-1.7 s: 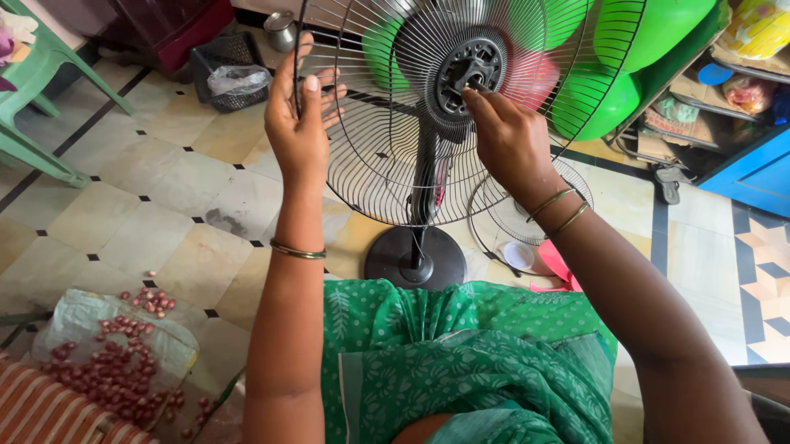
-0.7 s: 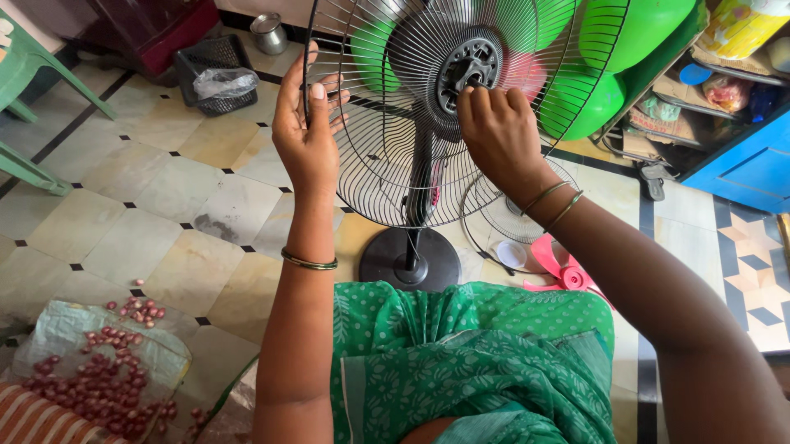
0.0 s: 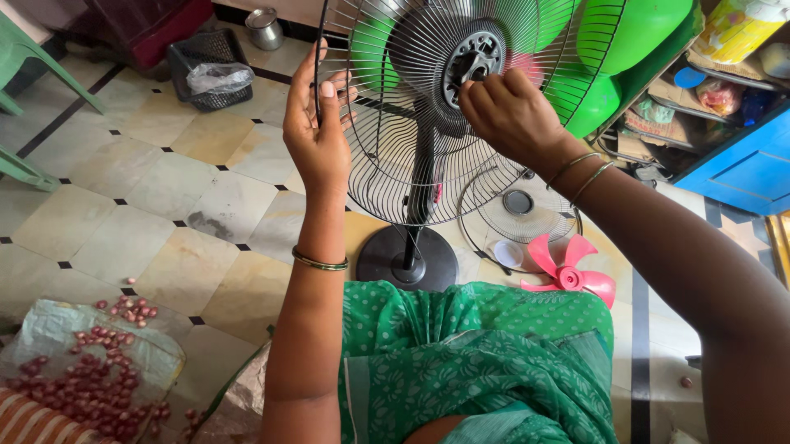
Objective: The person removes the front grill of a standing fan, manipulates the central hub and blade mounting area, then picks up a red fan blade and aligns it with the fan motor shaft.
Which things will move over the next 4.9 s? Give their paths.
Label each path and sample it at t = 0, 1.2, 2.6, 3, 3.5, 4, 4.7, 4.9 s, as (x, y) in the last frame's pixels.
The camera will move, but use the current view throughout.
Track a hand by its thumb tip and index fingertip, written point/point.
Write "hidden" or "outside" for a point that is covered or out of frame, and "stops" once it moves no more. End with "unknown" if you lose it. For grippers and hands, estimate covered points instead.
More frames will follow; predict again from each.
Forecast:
small thin screwdriver: (469, 76) (478, 80) (502, 57) (500, 57) hidden hidden (552, 67) (535, 87)
left hand: (327, 82)/(317, 50) (333, 84)/(324, 52) (473, 119)/(492, 81) (474, 119)/(492, 82) (482, 120)/(492, 84) (488, 125)/(486, 84) (475, 117)/(478, 85) (476, 113)/(474, 81)
right hand: (481, 104)/(473, 81) (473, 84)/(474, 106) (529, 78)/(510, 54) (525, 82)/(508, 56) (521, 78)/(520, 48) (497, 64)/(510, 65) (567, 66)/(562, 69) (542, 100)/(546, 92)

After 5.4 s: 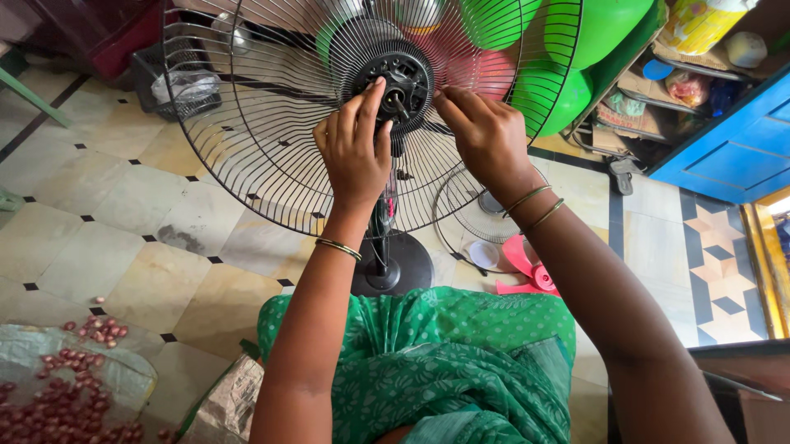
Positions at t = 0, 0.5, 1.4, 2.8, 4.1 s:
small thin screwdriver: (433, 96) (431, 98) (431, 82) (439, 97) (409, 131)
right hand: (457, 115)/(437, 95) (448, 120)/(434, 97) (447, 110)/(439, 76) (444, 81)/(444, 104) (407, 135)/(414, 132)

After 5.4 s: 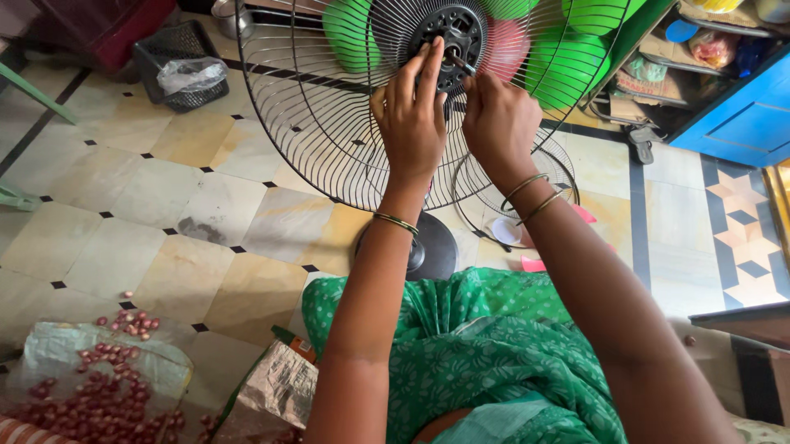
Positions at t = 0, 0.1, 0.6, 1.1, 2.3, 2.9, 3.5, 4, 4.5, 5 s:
small thin screwdriver: (469, 81) (467, 85) (466, 108) (488, 105) (478, 89) (478, 89) (467, 96) (500, 101) (479, 93) (480, 89)
right hand: (468, 79)/(478, 96) (470, 79)/(477, 98) (478, 81)/(471, 109) (498, 117)/(501, 109) (475, 93)/(486, 95) (477, 95)/(491, 99) (472, 82)/(475, 108) (505, 92)/(504, 98) (483, 101)/(485, 97) (489, 100)/(484, 92)

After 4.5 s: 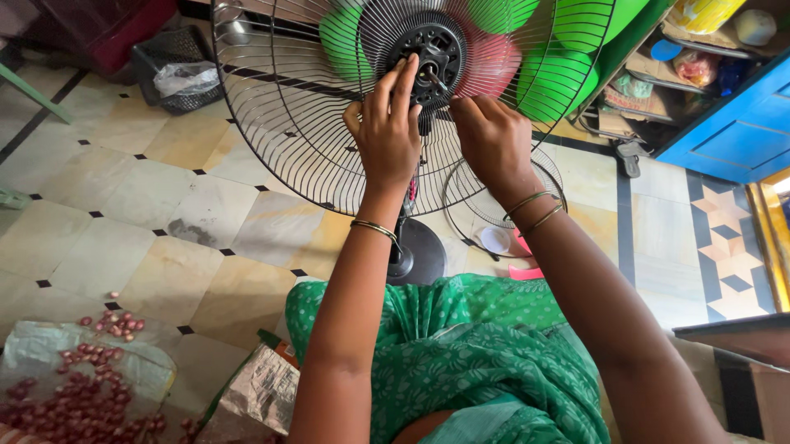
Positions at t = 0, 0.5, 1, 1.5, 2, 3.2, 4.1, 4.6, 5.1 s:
small thin screwdriver: (451, 104) (450, 100) (449, 103) (440, 99) (435, 96) (479, 71) (472, 75) (462, 76) (485, 74)
right hand: (454, 111)/(456, 108) (460, 110)/(454, 103) (456, 113)/(452, 106) (451, 120)/(444, 98) (446, 107)/(454, 111) (483, 77)/(485, 68) (473, 83)/(485, 90) (462, 72)/(475, 89) (493, 57)/(485, 78)

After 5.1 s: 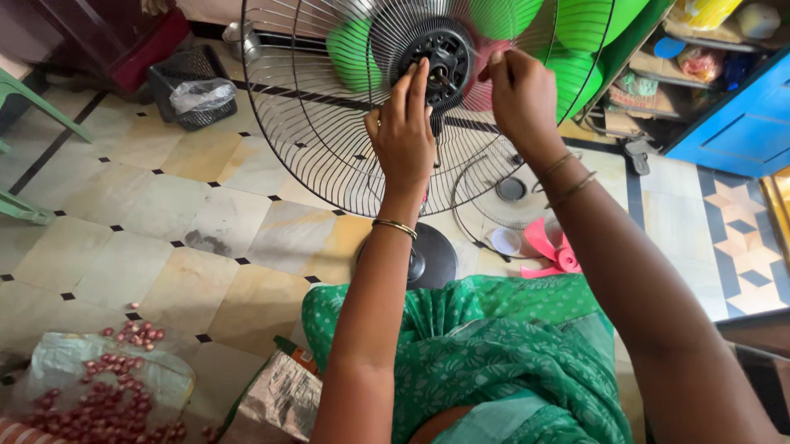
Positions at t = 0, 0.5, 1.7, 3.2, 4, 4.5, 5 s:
small thin screwdriver: (485, 69) (448, 48) (441, 33) (439, 46) (428, 99) (424, 105) (422, 106)
left hand: (429, 104)/(420, 61) (426, 107)/(420, 64) (425, 107)/(421, 65) (431, 108)/(420, 61) (419, 150)/(404, 116) (426, 153)/(410, 117) (426, 138)/(411, 118)
right hand: (492, 52)/(485, 73) (457, 58)/(458, 52) (463, 62)/(452, 33) (440, 43)/(459, 60) (435, 109)/(434, 101) (426, 108)/(437, 104) (424, 104)/(434, 102)

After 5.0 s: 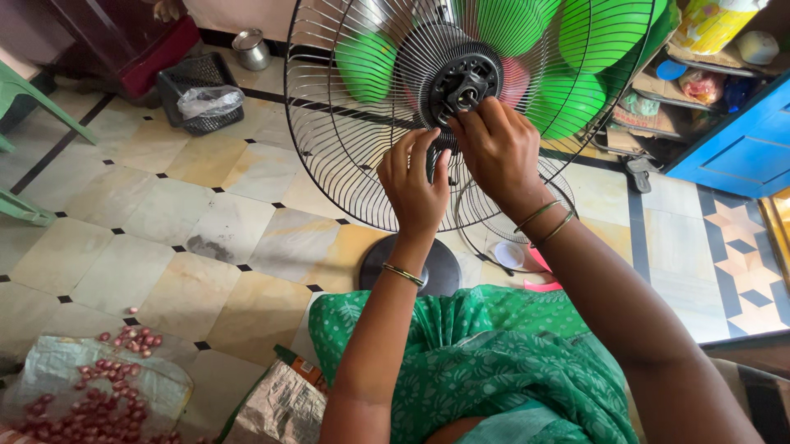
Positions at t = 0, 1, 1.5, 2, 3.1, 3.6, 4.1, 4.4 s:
black wire rear fan grill: (464, 86) (463, 77) (459, 76) (459, 78) (465, 84) (492, 105) (463, 122) (473, 120)
small thin screwdriver: (449, 120) (459, 108) (458, 106) (456, 109) (534, 175) (589, 187) (612, 140) (590, 114)
left hand: (448, 151)/(436, 130) (455, 112)/(448, 101) (451, 112)/(449, 106) (444, 111)/(449, 103) (487, 118)/(489, 101) (492, 152)/(505, 144) (458, 122)/(446, 106) (319, 105)/(317, 100)
right hand: (452, 118)/(463, 116) (476, 129)/(466, 108) (461, 126)/(464, 117) (453, 115)/(465, 114) (543, 175)/(546, 177) (607, 190)/(602, 187) (604, 132)/(620, 126) (596, 109)/(590, 114)

